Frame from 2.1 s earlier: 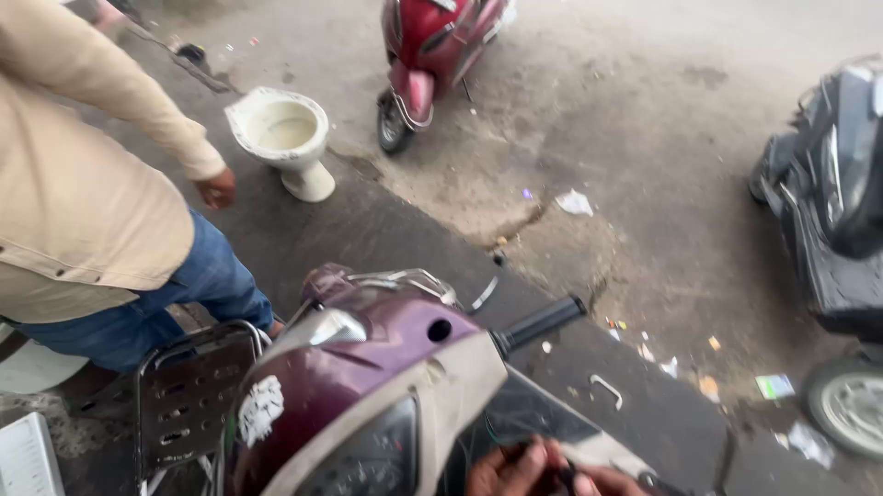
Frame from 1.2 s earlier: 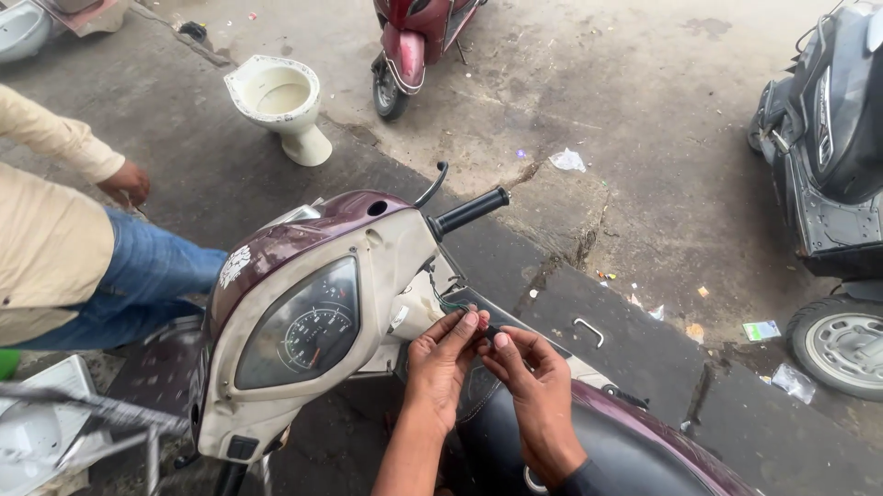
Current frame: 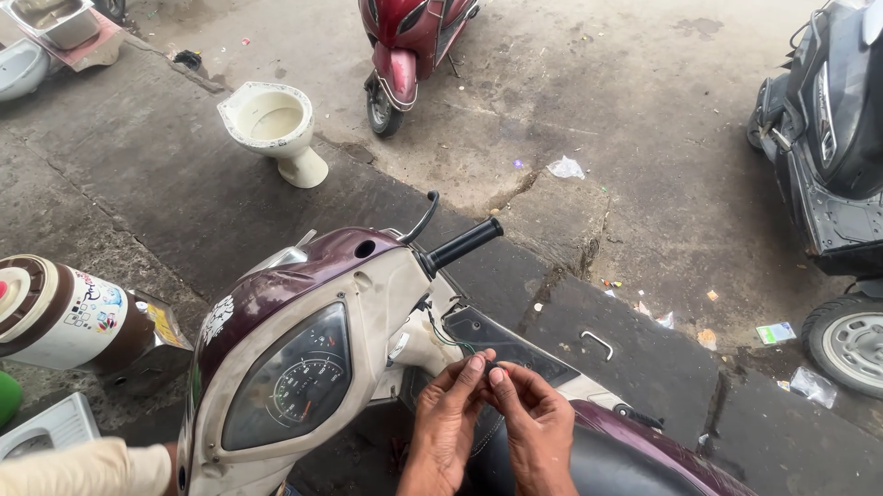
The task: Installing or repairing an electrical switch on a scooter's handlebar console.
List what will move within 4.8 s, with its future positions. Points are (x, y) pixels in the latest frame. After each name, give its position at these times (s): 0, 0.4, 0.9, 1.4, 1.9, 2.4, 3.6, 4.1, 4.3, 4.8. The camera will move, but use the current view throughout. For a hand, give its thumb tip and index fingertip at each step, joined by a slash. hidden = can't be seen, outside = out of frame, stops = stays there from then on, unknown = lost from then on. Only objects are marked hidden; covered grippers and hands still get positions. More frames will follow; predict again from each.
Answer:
small black switch with red button: (490, 368) (486, 365) (484, 365) (482, 368) (478, 373) (512, 376) (491, 379) (467, 397) (445, 406) (467, 410)
thin green and black wires: (448, 342) (444, 340) (446, 341) (444, 342) (436, 349) (458, 358) (457, 357) (448, 356) (433, 363) (447, 365)
left hand: (477, 362)/(486, 360) (478, 361)/(488, 360) (469, 360)/(484, 350) (467, 366)/(485, 357) (468, 373)/(483, 367) (403, 345)/(421, 331) (422, 361)/(443, 355) unknown
right hand: (497, 376)/(495, 366) (498, 372)/(495, 359) (500, 365)/(485, 360) (496, 369)/(485, 364) (493, 374)/(482, 372) (536, 373)/(516, 368) (499, 387)/(489, 368) (471, 413)/(468, 373) (451, 424)/(437, 387) (463, 425)/(447, 395)

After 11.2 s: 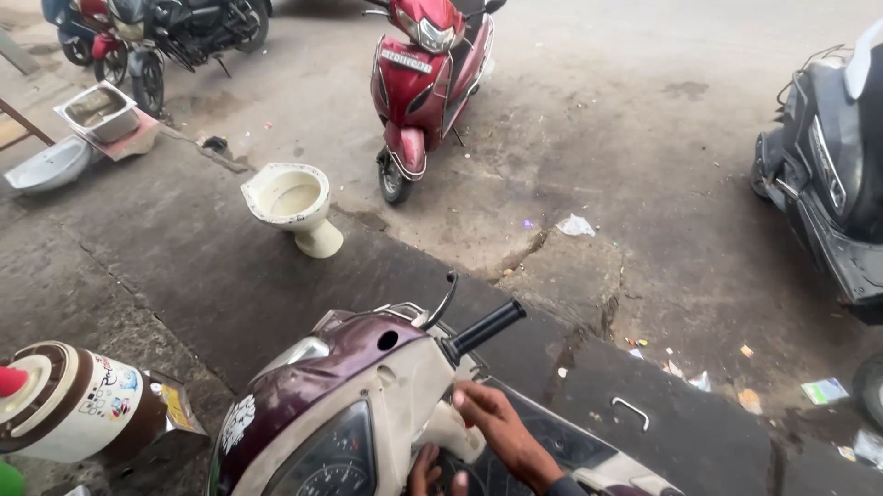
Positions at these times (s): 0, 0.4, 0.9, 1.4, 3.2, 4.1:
small black switch with red button: hidden hidden (472, 414) (456, 406) (458, 400) (464, 397)
left hand: (459, 462)/(428, 441) (462, 445)/(454, 418) (460, 410)/(459, 402) (438, 398)/(446, 390) (258, 328)/(273, 346) (308, 341)/(308, 367)
right hand: (457, 392)/(444, 397) (443, 399)/(449, 390) (473, 424)/(479, 397) (459, 404)/(457, 389) (453, 409)/(453, 394) (468, 397)/(461, 387)

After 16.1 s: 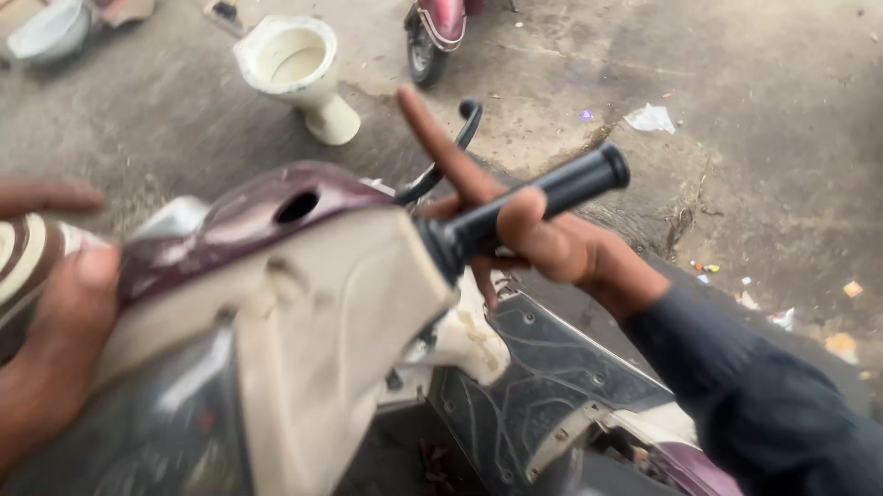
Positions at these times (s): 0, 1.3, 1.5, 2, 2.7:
thin green and black wires: hidden (468, 325) (468, 322) (479, 314) (490, 299)
left hand: (89, 252)/(78, 210) (477, 324)/(496, 314) (472, 318)/(496, 311) (473, 309)/(515, 292) (488, 297)/(511, 287)
right hand: (532, 208)/(424, 94) (498, 222)/(439, 122) (499, 229)/(449, 120) (521, 229)/(451, 109) (544, 222)/(472, 125)

